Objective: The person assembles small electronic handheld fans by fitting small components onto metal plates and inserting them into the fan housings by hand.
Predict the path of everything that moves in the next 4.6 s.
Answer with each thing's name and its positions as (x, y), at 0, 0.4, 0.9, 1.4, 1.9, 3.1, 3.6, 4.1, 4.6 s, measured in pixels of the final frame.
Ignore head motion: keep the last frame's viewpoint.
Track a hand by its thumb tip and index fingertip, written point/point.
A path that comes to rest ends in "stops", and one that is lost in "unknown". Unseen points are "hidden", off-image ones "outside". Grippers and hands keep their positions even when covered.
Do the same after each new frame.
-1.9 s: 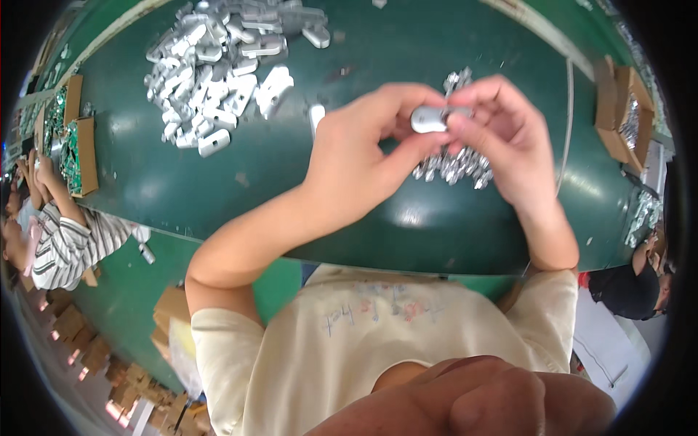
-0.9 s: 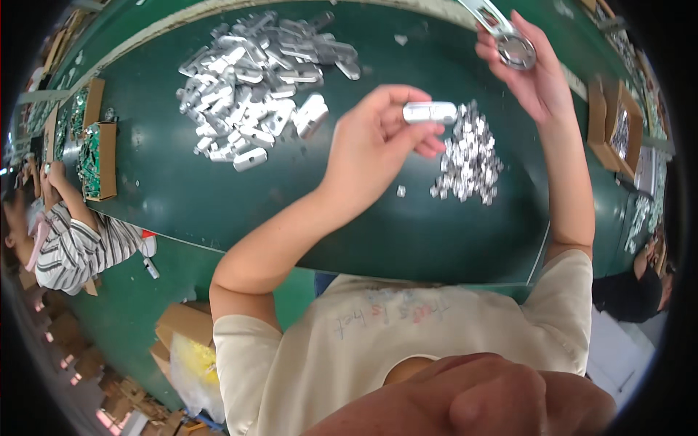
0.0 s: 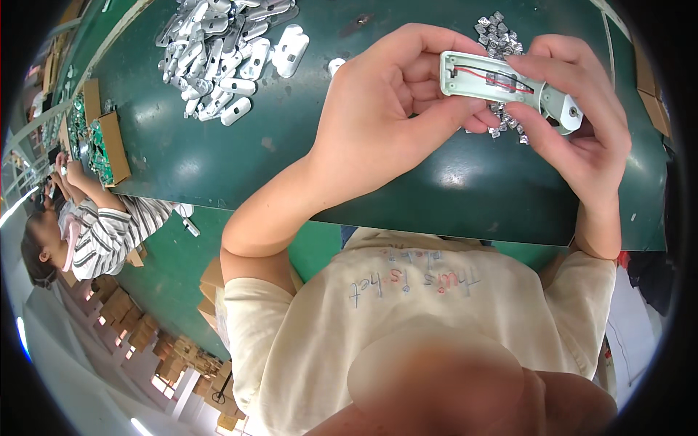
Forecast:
silver oval plate: hidden hidden hidden (354, 36) outside (440, 22) (475, 52) (439, 30) (426, 26)
small square silver button: (415, 126) (415, 126) (415, 126) (415, 126) hidden (494, 23) (478, 51) (441, 25) (426, 17)
left hand: (475, 99)/(475, 56) (475, 85)/(472, 50) outside (357, 30)/(340, 38) (385, 4)/(382, 2) (431, 41)/(431, 23) (472, 79)/(466, 36) (437, 55)/(440, 14) (425, 46)/(422, 10)
right hand: (522, 111)/(522, 64) (502, 114)/(504, 58) unknown

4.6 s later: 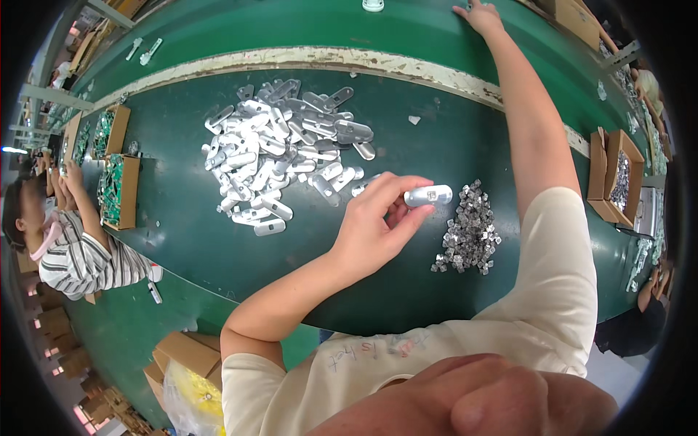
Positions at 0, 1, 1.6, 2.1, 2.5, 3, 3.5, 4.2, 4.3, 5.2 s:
silver oval plate: (428, 196) (457, 240) (453, 245) hidden hidden hidden hidden hidden hidden hidden
silver oval plate: (365, 185) (365, 185) (365, 185) (368, 183) (370, 181) (381, 184) (433, 203) (451, 224) (450, 220) (439, 213)
mint green fan housing: (474, 4) (468, 243) (467, 248) (494, 175) hidden hidden hidden hidden hidden hidden
small square silver button: (432, 196) (468, 241) hidden hidden hidden hidden hidden hidden hidden hidden
small square silver button: hidden hidden hidden hidden hidden hidden (470, 205) (454, 221) (455, 216) hidden
left hand: (423, 210)/(428, 184) (447, 256)/(456, 225) (457, 246)/(460, 224) (431, 183)/(407, 137) (364, 186)/(363, 168) (379, 186)/(376, 176) (423, 199)/(424, 176) (442, 234)/(445, 203) (438, 229)/(442, 199) (436, 223)/(434, 203)
right hand: (459, 8)/(473, 3) (474, 254)/(483, 226) (467, 264)/(478, 222) (465, 170)/(474, 148) unknown

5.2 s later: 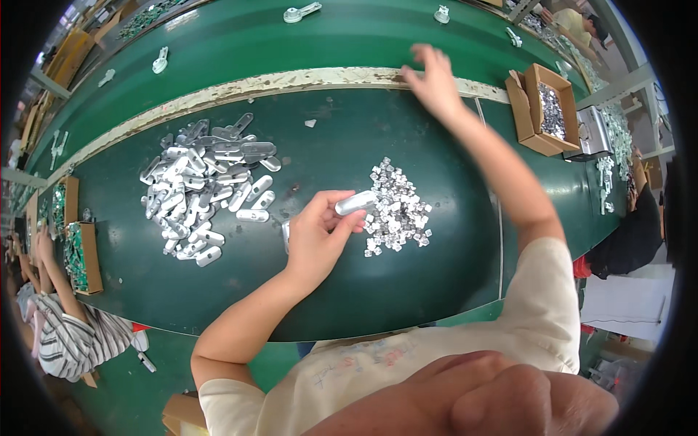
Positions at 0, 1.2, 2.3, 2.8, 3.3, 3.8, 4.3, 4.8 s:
silver oval plate: (356, 203) (357, 198) (364, 218) hidden hidden hidden hidden hidden
silver oval plate: (287, 235) hidden hidden hidden (305, 226) (332, 201) (341, 190) (361, 200)
mint green fan housing: hidden (401, 173) (378, 215) hidden hidden hidden hidden hidden
small square silver button: hidden (360, 199) (371, 213) hidden hidden hidden hidden hidden
small square silver button: hidden hidden hidden hidden hidden hidden (373, 180) (364, 197)
left hand: (358, 214)/(351, 197) (358, 214)/(353, 191) (366, 219)/(354, 194) (322, 191)/(287, 142) (303, 232)/(294, 214) (331, 200)/(328, 186) (339, 196)/(331, 179) (355, 212)/(349, 194)
right hand: (405, 71)/(415, 50) (416, 197)/(401, 162) (392, 233)/(387, 193) (364, 96)/(359, 93) (356, 92)/(355, 89) (377, 221)/(371, 213) (380, 185)/(373, 175) (374, 200)/(371, 182)

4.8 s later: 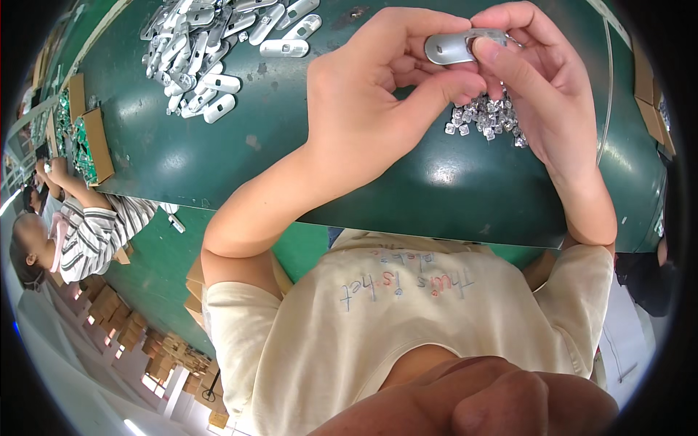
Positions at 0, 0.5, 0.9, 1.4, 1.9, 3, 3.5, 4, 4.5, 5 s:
silver oval plate: (466, 46) (438, 37) (422, 33) (435, 33) (470, 62) (469, 77) hidden hidden hidden hidden
silver oval plate: hidden hidden hidden hidden hidden hidden hidden (311, 6) (416, 17) (432, 36)
mint green fan housing: hidden hidden hidden hidden (516, 72) (493, 81) hidden hidden hidden hidden
small square silver button: (474, 44) (446, 37) (428, 31) (442, 33) (507, 69) hidden hidden hidden hidden hidden
left hand: (453, 61)/(448, 30) (441, 58)/(433, 23) (425, 50)/(416, 20) (435, 55)/(427, 19) (463, 83)/(458, 45) (488, 95)/(480, 46) (426, 9)/outside (310, 15)/outside (414, 25)/outside (431, 47)/(422, 13)

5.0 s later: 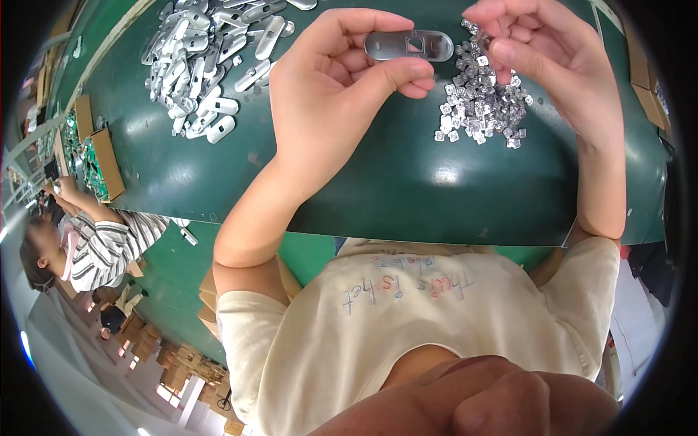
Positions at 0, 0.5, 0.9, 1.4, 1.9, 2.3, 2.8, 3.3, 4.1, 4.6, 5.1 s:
silver oval plate: (409, 46) (424, 55) (434, 65) (415, 52) (421, 43) (432, 50) (448, 71) (456, 78) (446, 71) hidden hidden
silver oval plate: hidden (282, 63) (282, 63) (282, 63) (282, 63) (282, 63) (282, 63) (282, 63) (282, 63) (282, 63) (308, 62)
mint green fan housing: hidden hidden hidden hidden hidden (547, 28) (481, 74) (477, 78) (469, 68) (436, 9) hidden
small square silver button: (467, 23) (477, 41) (446, 59) (423, 51) (428, 41) (439, 49) (486, 72) (474, 76) hidden hidden hidden
left hand: (409, 58)/(398, 24) (426, 76)/(411, 33) (427, 84)/(419, 44) (421, 74)/(407, 37) (416, 62)/(407, 27) (431, 67)/(424, 28) (441, 97)/(432, 51) (450, 105)/(442, 62) (442, 71)/(434, 38) (411, 27)/outside (285, 70)/(278, 55)
right hand: (488, 49)/(476, 24) (505, 65)/(482, 36) (460, 76)/(463, 43) outside unknown

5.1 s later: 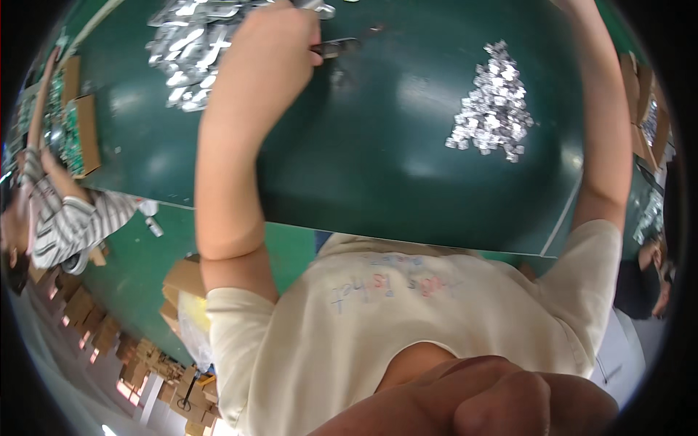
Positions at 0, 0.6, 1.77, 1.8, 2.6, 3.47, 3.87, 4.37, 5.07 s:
silver oval plate: (333, 47) (364, 20) (484, 69) (482, 67) (424, 19) (417, 15) (418, 41) (404, 17) (415, 18)
small square silver button: hidden hidden (487, 70) (485, 68) (435, 22) (423, 18) hidden hidden hidden
left hand: (305, 52)/(303, 34) (372, 27)/(364, 16) (460, 87)/(463, 51) (461, 87)/(464, 50) (434, 48)/(427, 15) (421, 34)/(413, 9) (417, 56)/(411, 32) (401, 30)/(394, 7) (412, 31)/(406, 10)

